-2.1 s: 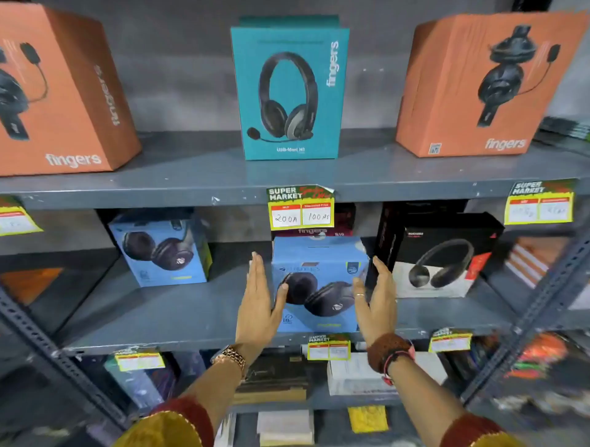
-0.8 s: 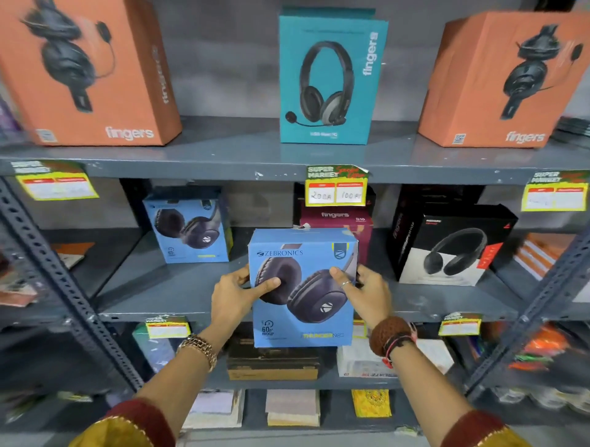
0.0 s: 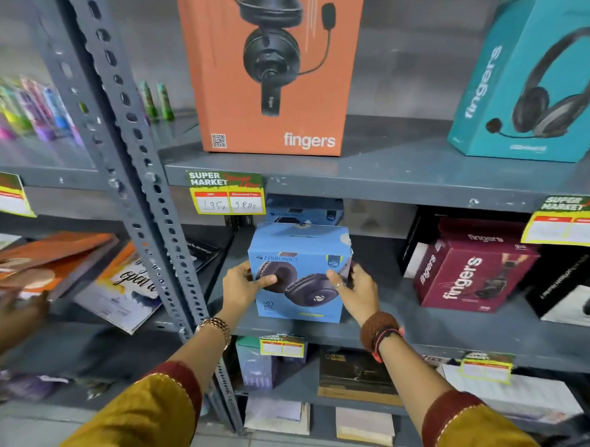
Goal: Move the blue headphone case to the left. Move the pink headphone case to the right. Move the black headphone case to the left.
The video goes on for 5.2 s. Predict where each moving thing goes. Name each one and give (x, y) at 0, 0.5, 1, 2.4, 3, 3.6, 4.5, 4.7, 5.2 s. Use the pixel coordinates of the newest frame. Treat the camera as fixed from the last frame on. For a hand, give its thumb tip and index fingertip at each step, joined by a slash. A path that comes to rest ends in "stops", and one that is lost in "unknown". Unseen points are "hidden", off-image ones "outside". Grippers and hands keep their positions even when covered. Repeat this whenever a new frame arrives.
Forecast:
pink Fingers headphone box: (475, 269) (475, 269) (475, 269) (455, 323) (396, 286) (388, 283) stops
black and white Rockerz headphone box: (567, 290) (567, 290) (567, 290) (567, 290) (567, 290) (567, 290) (567, 290) (573, 279) outside
left hand: (274, 280)/(267, 269) (274, 277)/(265, 261) (318, 332)/(304, 321) (428, 313)/(405, 289) (379, 319)/(365, 289) (386, 339)/(376, 316) outside/(551, 270) outside/(554, 267) outside
right hand: (328, 271)/(339, 263) (334, 276)/(344, 263) (451, 312)/(449, 302) (527, 297)/(514, 301) (445, 300)/(440, 278) (485, 315)/(479, 296) outside outside outside

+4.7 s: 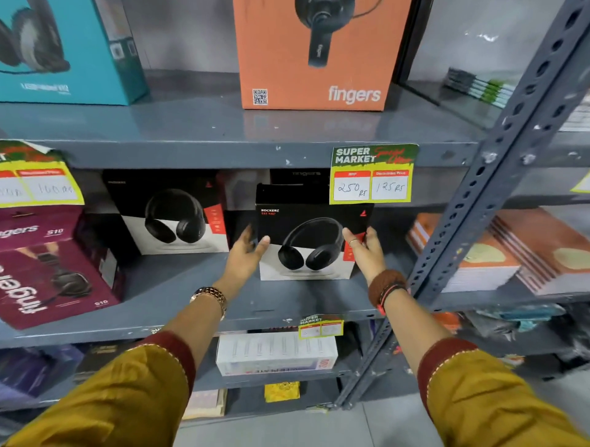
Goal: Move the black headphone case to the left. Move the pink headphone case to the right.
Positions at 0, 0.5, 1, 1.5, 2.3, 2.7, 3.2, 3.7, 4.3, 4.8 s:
pink Fingers headphone box: (52, 269) (52, 269) (52, 269) (52, 269) (52, 269) (52, 269) (37, 273) (42, 331) (285, 278) (313, 248)
black and white Rockerz headphone box: (310, 235) (306, 271) (262, 283) (178, 254) (167, 249) (172, 251) stops
left hand: (268, 239)/(253, 226) (262, 262)/(253, 252) (206, 275)/(200, 265) (131, 276)/(116, 246) (99, 296)/(88, 272) outside outside outside (230, 276)/(249, 272) (271, 240)/(287, 233)
right hand: (344, 231)/(361, 225) (354, 247)/(366, 255) (311, 252)/(325, 273) (225, 242)/(231, 242) (215, 266)/(226, 245) (59, 290)/(72, 255) (19, 260)/(64, 239) (62, 318)/(90, 292) (341, 268)/(334, 261) (374, 237)/(361, 235)

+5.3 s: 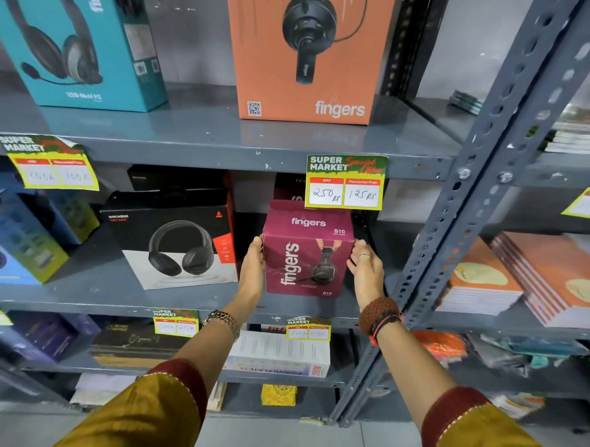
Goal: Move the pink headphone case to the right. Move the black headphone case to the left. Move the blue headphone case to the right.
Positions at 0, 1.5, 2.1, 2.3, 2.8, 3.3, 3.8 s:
black and white Rockerz headphone box: (175, 241) (162, 241) (158, 241) stops
left hand: (258, 239)/(272, 235) (83, 222)/(113, 226) (74, 219)/(101, 224) (74, 218)/(105, 223) outside/(2, 261) outside outside
right hand: (359, 245)/(349, 240) (202, 217)/(215, 218) (201, 217)/(202, 224) (201, 219)/(212, 222) (132, 236)/(141, 217) outside/(5, 222) outside

